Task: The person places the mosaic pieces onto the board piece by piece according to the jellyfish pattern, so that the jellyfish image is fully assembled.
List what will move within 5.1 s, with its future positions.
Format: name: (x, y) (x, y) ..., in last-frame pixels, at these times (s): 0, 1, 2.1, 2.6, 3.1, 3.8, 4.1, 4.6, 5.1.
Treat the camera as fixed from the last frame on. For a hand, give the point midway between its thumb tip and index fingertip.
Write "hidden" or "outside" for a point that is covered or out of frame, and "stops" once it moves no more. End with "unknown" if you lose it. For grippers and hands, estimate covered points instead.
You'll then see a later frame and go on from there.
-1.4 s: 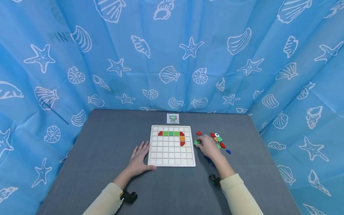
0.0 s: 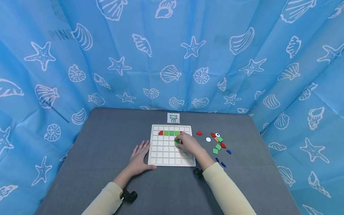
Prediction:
green square tile: (216, 151) hidden (217, 151) (214, 148) (205, 143) (191, 142) (187, 142) (178, 141) (173, 143)
right hand: (179, 144) (198, 143) (219, 151) (216, 149) (207, 144) (193, 143) (189, 142) (181, 142) (175, 144)

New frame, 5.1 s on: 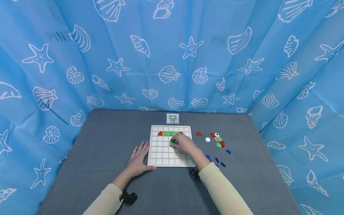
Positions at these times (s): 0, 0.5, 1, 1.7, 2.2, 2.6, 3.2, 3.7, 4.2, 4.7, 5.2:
green square tile: (219, 145) (219, 145) (219, 145) (219, 145) (219, 145) (218, 146) (215, 142) (202, 139) (190, 139) (181, 138) (170, 141)
right hand: (174, 144) (172, 144) (183, 141) (211, 143) (221, 146) (222, 147) (218, 144) (205, 139) (193, 139) (183, 140) (173, 142)

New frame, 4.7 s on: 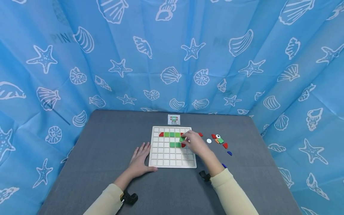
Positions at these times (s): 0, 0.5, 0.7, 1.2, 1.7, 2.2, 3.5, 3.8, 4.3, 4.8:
green square tile: (182, 139) (171, 142) (168, 143) stops
red quarter-circle tile: (226, 145) (226, 145) (226, 145) (226, 145) (226, 145) (226, 145) (225, 146) (224, 147) (221, 150) (218, 148)
right hand: (185, 140) (174, 142) (171, 144) (169, 145) (170, 142) (185, 138) (227, 148) (226, 149) (224, 151) (221, 149)

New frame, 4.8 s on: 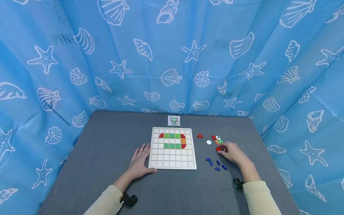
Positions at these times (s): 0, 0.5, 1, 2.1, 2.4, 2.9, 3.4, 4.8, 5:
red quarter-circle tile: (218, 149) (213, 144) (201, 141) (179, 140) (172, 141) (162, 144) stops
right hand: (221, 150) (216, 146) (204, 142) (182, 142) (175, 143) (165, 145) (163, 146) (195, 139) (204, 140)

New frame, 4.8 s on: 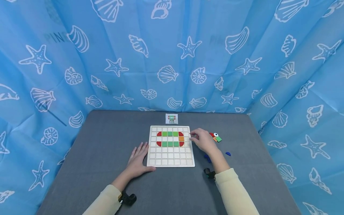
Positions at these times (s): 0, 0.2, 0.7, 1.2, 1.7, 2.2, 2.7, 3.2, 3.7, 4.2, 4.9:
orange square tile: (215, 139) (215, 139) (215, 139) (214, 139) (213, 138) (199, 134) (180, 135) (164, 135) (159, 138) stops
right hand: (193, 137) (202, 137) (219, 141) (218, 140) (217, 139) (203, 135) (184, 135) (167, 137) (162, 139) (163, 138) (180, 132)

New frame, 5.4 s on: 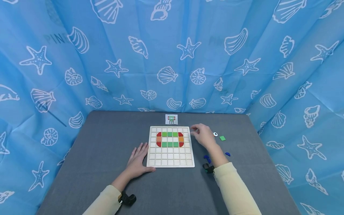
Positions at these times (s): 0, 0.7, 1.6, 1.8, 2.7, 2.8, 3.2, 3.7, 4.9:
round white eye piece with black pupil: (216, 134) hidden (215, 134) (215, 134) (207, 132) (204, 132) (191, 133) (178, 136) (176, 139)
right hand: (194, 130) (213, 131) (219, 134) (219, 134) (210, 133) (207, 133) (193, 134) (181, 137) (180, 137)

